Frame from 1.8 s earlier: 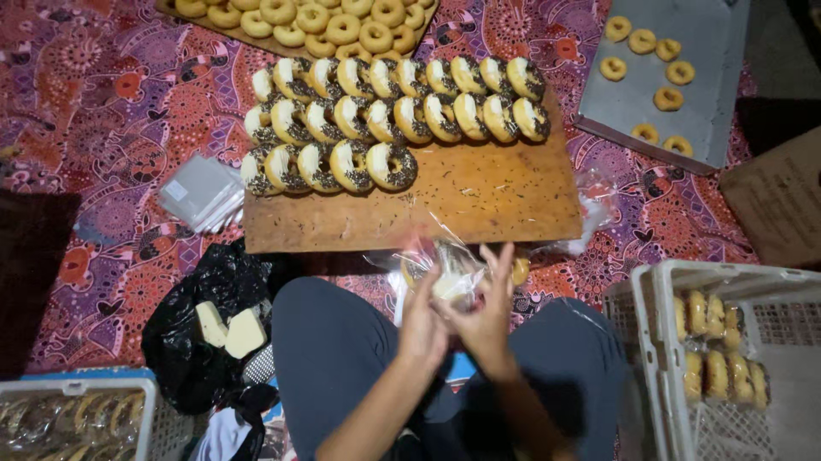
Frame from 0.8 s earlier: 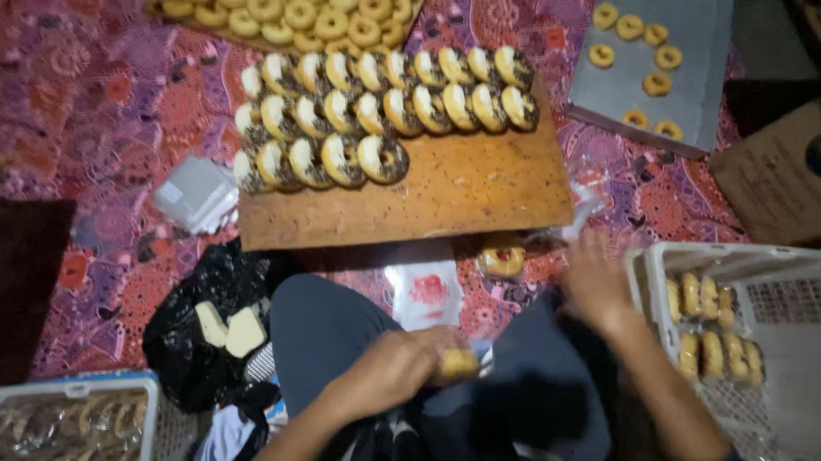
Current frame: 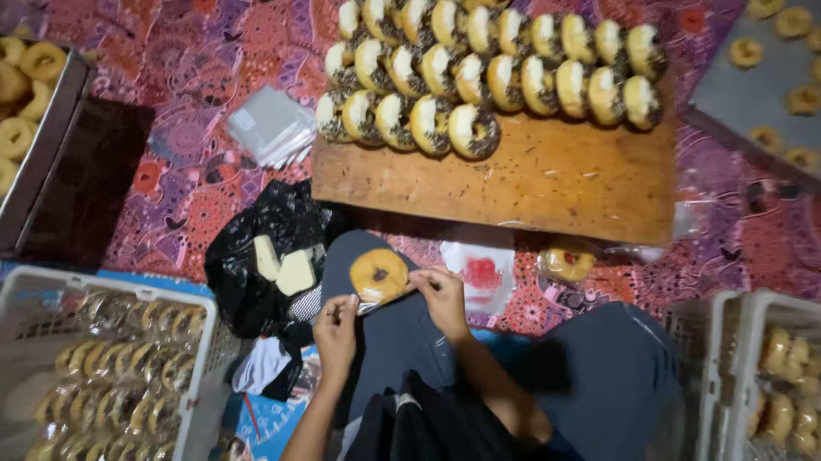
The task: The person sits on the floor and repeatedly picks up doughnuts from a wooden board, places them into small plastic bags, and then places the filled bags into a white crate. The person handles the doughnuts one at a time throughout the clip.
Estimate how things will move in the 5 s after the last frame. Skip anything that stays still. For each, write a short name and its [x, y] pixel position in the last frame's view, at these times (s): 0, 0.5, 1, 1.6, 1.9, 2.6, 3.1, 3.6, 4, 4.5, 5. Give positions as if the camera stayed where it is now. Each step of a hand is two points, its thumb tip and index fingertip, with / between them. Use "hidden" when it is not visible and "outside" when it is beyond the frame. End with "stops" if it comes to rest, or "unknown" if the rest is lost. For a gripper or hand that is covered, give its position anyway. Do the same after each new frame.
cream and sprinkle doughnut: [378, 274] [543, 254] [719, 448] outside stops
bagged doughnut: [568, 261] [652, 328] [771, 424] hidden hidden hidden hidden hidden hidden hidden hidden
cream and sprinkle doughnut: [473, 132] [473, 132] [473, 132] [473, 132] [473, 132] [473, 132] [503, 182] [480, 273] [453, 251] [472, 338] [466, 388]
clear plastic bag with red logo: [378, 280] [543, 256] [732, 447] outside outside hidden hidden hidden hidden hidden hidden
clear plastic bag with red logo: [478, 275] [478, 275] [478, 275] [478, 275] [468, 289] [351, 247] [343, 261] [421, 243] [449, 248] [469, 328] [466, 388]
left hand: [353, 291]/[354, 292] [520, 251]/[520, 249] [552, 346]/[564, 329] [448, 264]/[447, 251] [465, 283]/[457, 234] [337, 230]/[365, 223] [323, 245]/[345, 238] [401, 222]/[423, 213] [444, 237]/[458, 235] [468, 314]/[485, 314] [456, 398]/[490, 387]
right hand: [414, 269]/[415, 268] [550, 255]/[550, 252] outside/[807, 436] [632, 375]/[643, 356] [473, 262]/[474, 246] [436, 228]/[456, 201] [495, 227]/[560, 174] [475, 296]/[559, 230] [482, 289]/[549, 241] [498, 335]/[492, 310] [480, 399]/[470, 356]

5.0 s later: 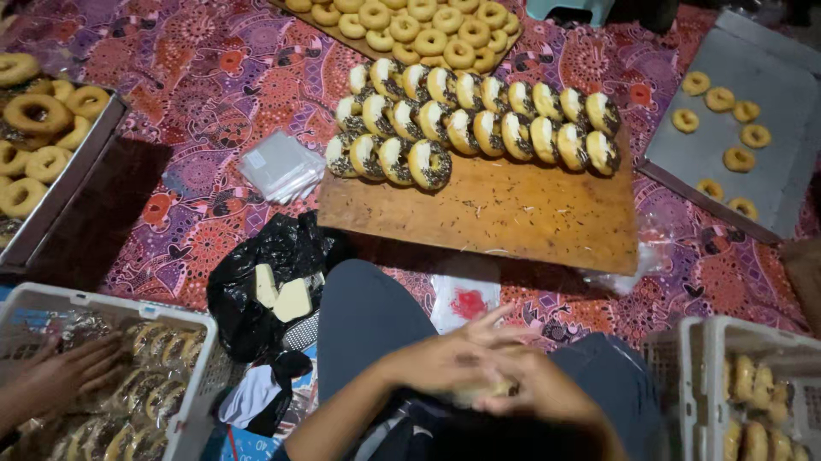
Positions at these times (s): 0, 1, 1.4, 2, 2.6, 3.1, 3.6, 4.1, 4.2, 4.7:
cream and sprinkle doughnut: [481, 388] [535, 291] [544, 294] stops
cream and sprinkle doughnut: [430, 164] [430, 164] [430, 164] [430, 164] [500, 217] [475, 276] [484, 285] [492, 363] [486, 376] [441, 318]
clear plastic bag with red logo: [481, 388] [535, 290] [548, 293] stops
clear plastic bag with red logo: [466, 300] [466, 300] [470, 315] [333, 256] [381, 259] [445, 259] [482, 287] [497, 364] [487, 376] [441, 324]
left hand: [484, 376]/[513, 368] [459, 305]/[445, 272] [461, 309]/[451, 278] [319, 243]/[339, 236] [358, 244]/[375, 238] [451, 254]/[446, 247] [461, 263]/[476, 265] [493, 341]/[503, 345] [495, 366]/[501, 368] [406, 293]/[411, 295]
right hand: [493, 401]/[481, 363] [531, 282]/[535, 274] [455, 278]/[455, 268] [414, 200]/[446, 175] [473, 237]/[540, 196] [461, 308]/[535, 233] [507, 282]/[509, 267] [540, 322]/[552, 308] [533, 338]/[537, 317] [469, 291]/[453, 292]

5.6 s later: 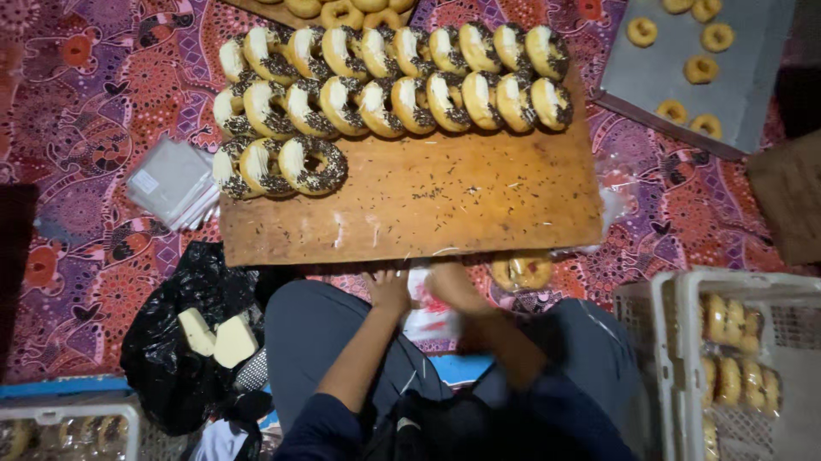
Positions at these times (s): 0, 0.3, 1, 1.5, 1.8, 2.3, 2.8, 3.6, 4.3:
cream and sprinkle doughnut: [312, 165] [312, 165] [337, 207] [366, 258] [363, 303] [435, 334] [436, 436] [328, 348] [387, 329]
clear plastic bag with red logo: [434, 307] [438, 315] [232, 305] [283, 284] [326, 291] [427, 339] [440, 441] [327, 351] [387, 332]
left hand: [424, 308]/[406, 261] [428, 296]/[408, 266] [204, 308]/[231, 285] [258, 281]/[286, 256] [326, 286]/[334, 272] [404, 307]/[401, 291] [442, 425]/[451, 418] [302, 366]/[298, 369] [360, 353]/[357, 338]
right hand: [440, 276]/[442, 256] [423, 291]/[430, 285] [339, 231]/[365, 155] [354, 285]/[424, 211] [364, 340]/[426, 250] [456, 314]/[450, 301] [526, 359]/[529, 326] [358, 343]/[361, 339] [421, 325]/[421, 314]

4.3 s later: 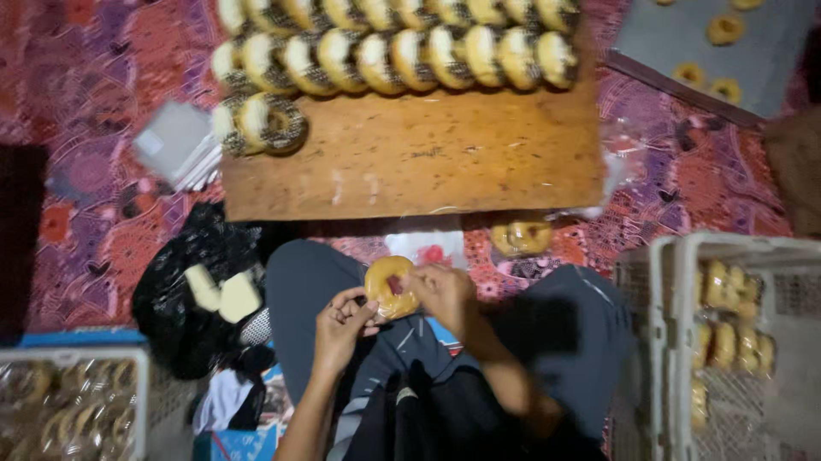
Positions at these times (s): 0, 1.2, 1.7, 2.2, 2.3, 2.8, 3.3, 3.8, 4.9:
cream and sprinkle doughnut: [504, 238] [758, 398] [770, 422] stops
cream and sprinkle doughnut: [529, 236] [758, 423] [750, 415] stops
cream and sprinkle doughnut: [393, 286] [759, 452] [730, 410] stops
cream and sprinkle doughnut: [272, 123] [272, 123] [272, 123] [272, 123] [272, 123] [284, 134] [351, 168] [392, 233] [448, 375]
clear plastic bag with red logo: [529, 236] [774, 422] [767, 408] hidden hidden hidden hidden hidden hidden
clear plastic bag with red logo: [393, 288] [776, 451] [744, 405] hidden hidden hidden hidden hidden hidden
clear plastic bag with red logo: [428, 254] [428, 254] [428, 254] [436, 283] [425, 268] [247, 255] [285, 234] [380, 222] [456, 368]
left hand: [366, 306]/[363, 293] [395, 271]/[393, 263] [366, 264]/[359, 253] [415, 260]/[409, 231] [407, 255]/[383, 230] [206, 263]/[228, 247] [254, 235]/[276, 215] [388, 231]/[394, 220] [454, 385]/[464, 378]
right hand: [426, 282]/[427, 272] outside/[820, 422] [603, 318]/[623, 300] [421, 264]/[421, 258] [410, 274]/[415, 270] [270, 158]/[326, 98] [335, 202]/[397, 136] [384, 272]/[455, 203] [512, 336]/[514, 320]

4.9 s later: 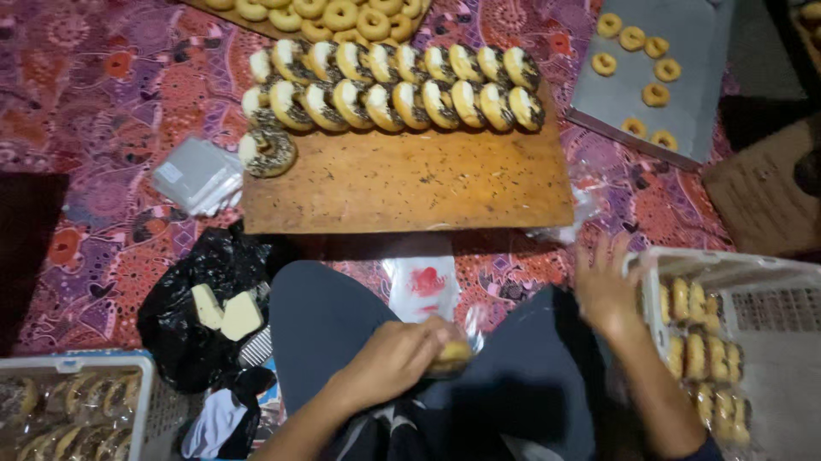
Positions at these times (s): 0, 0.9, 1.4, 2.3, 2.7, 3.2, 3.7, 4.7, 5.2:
cream and sprinkle doughnut: [449, 353] [352, 306] [499, 258] stops
cream and sprinkle doughnut: [267, 152] [267, 152] [267, 152] [267, 152] [295, 179] [324, 218] [375, 233] [446, 397] [349, 278]
clear plastic bag with red logo: [455, 348] [353, 308] [499, 258] stops
clear plastic bag with red logo: [425, 283] [425, 283] [427, 286] [230, 289] [210, 291] [273, 240] [368, 232] [446, 397] [349, 280]
left hand: [456, 353]/[464, 352] [337, 335]/[333, 322] [417, 293]/[404, 249] [207, 292]/[229, 276] [185, 293]/[205, 276] [244, 246]/[269, 237] [378, 234]/[387, 228] [449, 360]/[466, 347] [327, 305]/[327, 305]
right hand: [503, 320]/[505, 304] [377, 299]/[376, 297] [438, 249]/[444, 226] [271, 248]/[270, 226] [312, 200]/[339, 136] [325, 246]/[381, 163] [386, 273]/[453, 197] [496, 359]/[480, 321] [391, 284]/[385, 288]

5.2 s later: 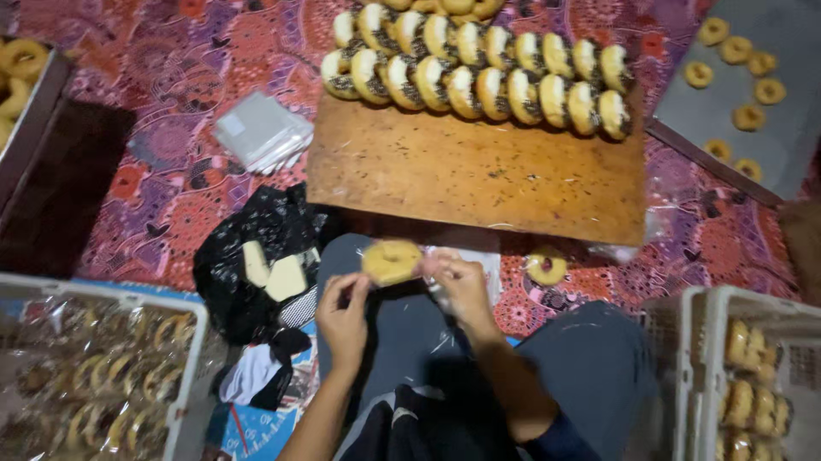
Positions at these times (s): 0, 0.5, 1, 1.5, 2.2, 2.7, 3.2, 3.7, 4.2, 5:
cream and sprinkle doughnut: [391, 262] [506, 241] [551, 256] [551, 256] [551, 256] [551, 256] [551, 256] [551, 256] [551, 256] hidden
cream and sprinkle doughnut: [614, 114] [614, 114] [614, 114] [614, 114] [596, 172] [496, 252] [528, 299] [508, 371] [443, 302] [515, 251]
clear plastic bag with red logo: [391, 265] [506, 240] [551, 256] [551, 256] [551, 256] [551, 256] [551, 256] [551, 256] [551, 256] hidden
clear plastic bag with red logo: [449, 268] [449, 268] [456, 284] [386, 247] [446, 229] [470, 239] [523, 291] [523, 369] [446, 309] [517, 251]
left hand: [365, 287]/[365, 286] [434, 289]/[421, 257] [441, 281]/[436, 236] [374, 231]/[398, 231] [418, 213]/[442, 209] [480, 232]/[480, 223] [505, 285]/[504, 260] [511, 367]/[518, 367] [414, 295]/[417, 296] [502, 243]/[501, 242]
right hand: [430, 273]/[422, 276] [519, 264]/[526, 250] [439, 257]/[439, 232] [549, 181]/[567, 168] [563, 190]/[652, 167] [498, 272]/[584, 208] [548, 268]/[542, 257] [554, 341]/[548, 294] [478, 280]/[463, 277] [524, 240]/[515, 239]

